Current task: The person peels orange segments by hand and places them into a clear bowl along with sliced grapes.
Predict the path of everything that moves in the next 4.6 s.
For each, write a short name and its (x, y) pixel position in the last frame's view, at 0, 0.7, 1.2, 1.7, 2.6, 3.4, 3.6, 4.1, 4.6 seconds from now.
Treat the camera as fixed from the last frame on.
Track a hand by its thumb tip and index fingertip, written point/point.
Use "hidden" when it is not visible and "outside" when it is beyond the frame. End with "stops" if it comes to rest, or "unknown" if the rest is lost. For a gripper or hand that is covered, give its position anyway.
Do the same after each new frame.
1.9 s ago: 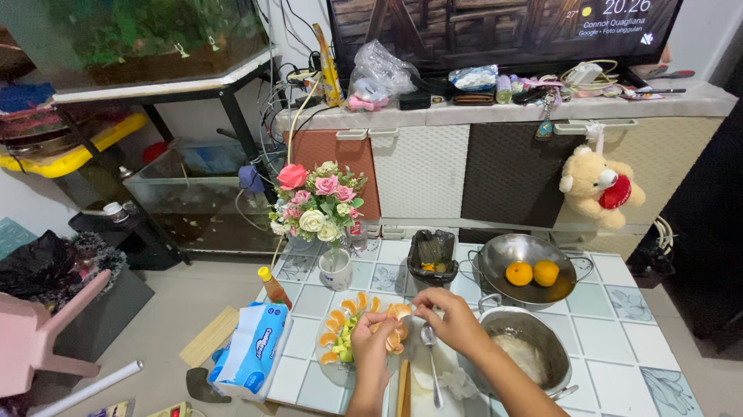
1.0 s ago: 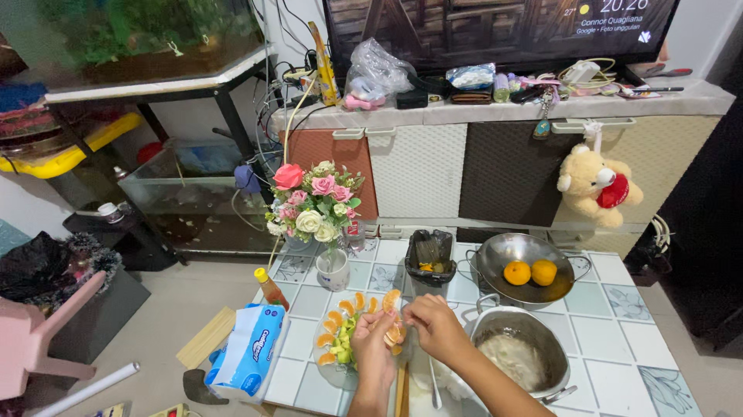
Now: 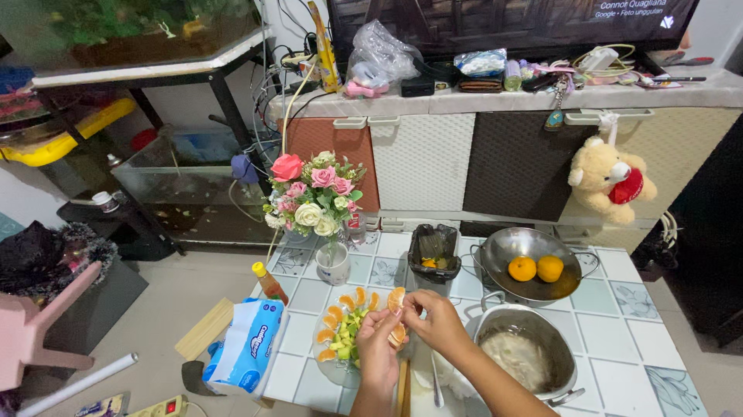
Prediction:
right hand: (406, 310)/(408, 306) (431, 254)/(429, 249) (421, 248)/(430, 252) (427, 249)/(427, 246) (430, 241)/(425, 239) (429, 248)/(424, 242) (434, 259)/(420, 241) (413, 265)/(407, 254) (405, 307)/(401, 300)

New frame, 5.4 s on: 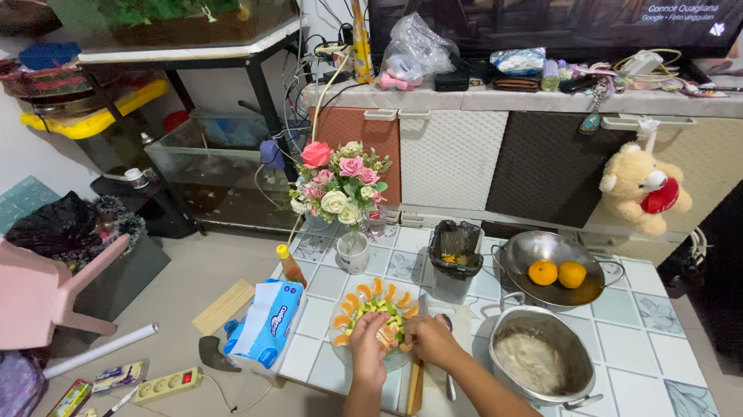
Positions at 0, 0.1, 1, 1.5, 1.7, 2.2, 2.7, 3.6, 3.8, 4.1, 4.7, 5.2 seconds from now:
peeled orange piece: (385, 336) (385, 335) (392, 329) (399, 316) (399, 317) (395, 327) (389, 324) (400, 337) (399, 337) (396, 337) (397, 330) (393, 326)
left hand: (382, 316)/(381, 313) (383, 316)/(381, 313) (380, 324)/(380, 312) (390, 317)/(387, 305) (391, 319)/(389, 307) (385, 316)/(388, 303) (408, 312)/(406, 302) (401, 309)/(402, 306) (398, 309)/(401, 305) (395, 307)/(398, 304) (410, 313)/(403, 300) (417, 315)/(409, 307)
right hand: (417, 346)/(413, 345) (416, 346)/(413, 346) (431, 312)/(423, 309) (405, 327)/(404, 306) (407, 322)/(404, 307) (423, 303)/(422, 300) (419, 308)/(415, 296) (440, 286)/(444, 286) (444, 282)/(447, 280) (432, 312)/(426, 302) (427, 318)/(432, 315) (429, 322)/(433, 321)

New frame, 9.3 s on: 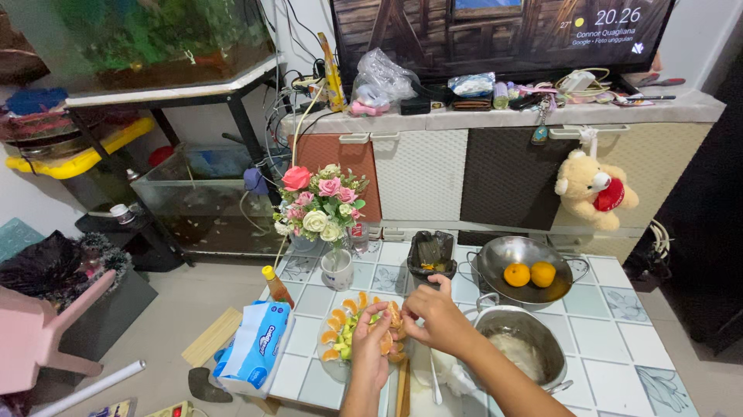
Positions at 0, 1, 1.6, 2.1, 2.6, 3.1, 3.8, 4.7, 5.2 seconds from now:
left hand: (387, 313)/(386, 307) (394, 316)/(390, 309) (388, 314)/(396, 313) (387, 313)/(397, 314) (389, 316)/(397, 311) (392, 314)/(402, 318) stops

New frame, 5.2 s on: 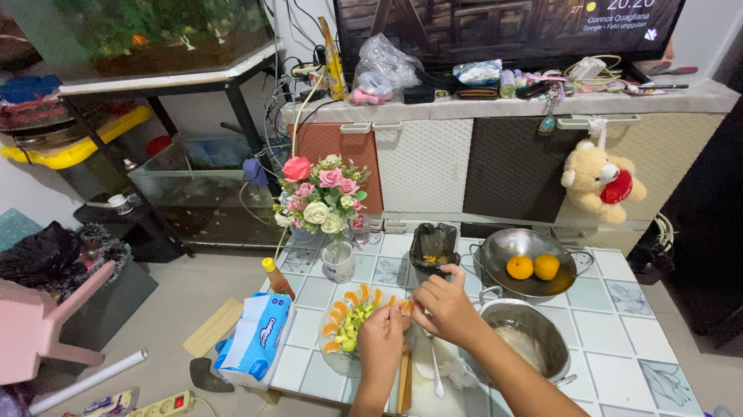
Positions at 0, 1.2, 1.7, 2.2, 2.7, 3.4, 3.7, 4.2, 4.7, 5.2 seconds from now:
peeled orange piece: hidden (378, 356) (360, 362) (361, 357) (387, 332) (396, 308) (396, 304) (395, 305) (400, 309) (403, 305)
orange segment: (405, 307) (391, 334) (379, 346) (395, 348) stops
left hand: (396, 309)/(402, 313) (380, 333)/(386, 330) (350, 339)/(352, 339) (354, 345)/(351, 337) (383, 330)/(382, 318) (395, 311)/(393, 297) (399, 306)/(391, 290) (398, 306)/(391, 294) (396, 310)/(391, 300) (404, 314)/(394, 298)
right hand: (415, 305)/(419, 302) (398, 338)/(396, 336) (388, 358)/(393, 357) (390, 356)/(388, 352) (432, 271)/(428, 257) (432, 254)/(427, 246) (417, 267)/(421, 262) (401, 306)/(393, 289) (399, 309)/(398, 298) (403, 308)/(402, 300)

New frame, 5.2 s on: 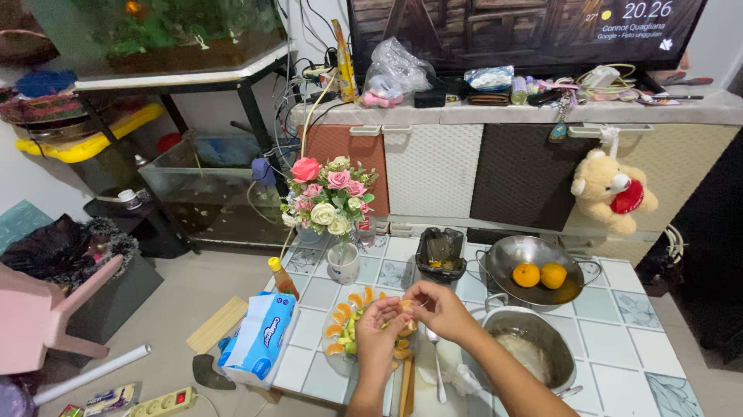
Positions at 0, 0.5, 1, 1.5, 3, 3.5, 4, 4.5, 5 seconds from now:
peeled orange piece: (407, 307) (411, 304) (406, 310) (405, 315) (401, 315) (391, 329) (385, 319) stops
left hand: (408, 316)/(398, 299) (412, 317)/(406, 296) (403, 316)/(401, 305) (406, 323)/(400, 312) (396, 310)/(392, 306) (386, 314)/(394, 306) (403, 307)/(399, 301) (407, 310)/(405, 307) (412, 311)/(405, 304)
right hand: (407, 310)/(406, 302) (411, 305)/(410, 297) (408, 312)/(408, 304) (408, 318)/(405, 312) (415, 306)/(420, 294) (428, 290)/(429, 279) (416, 309)/(420, 293) (408, 311)/(407, 302) (411, 308)/(414, 304)

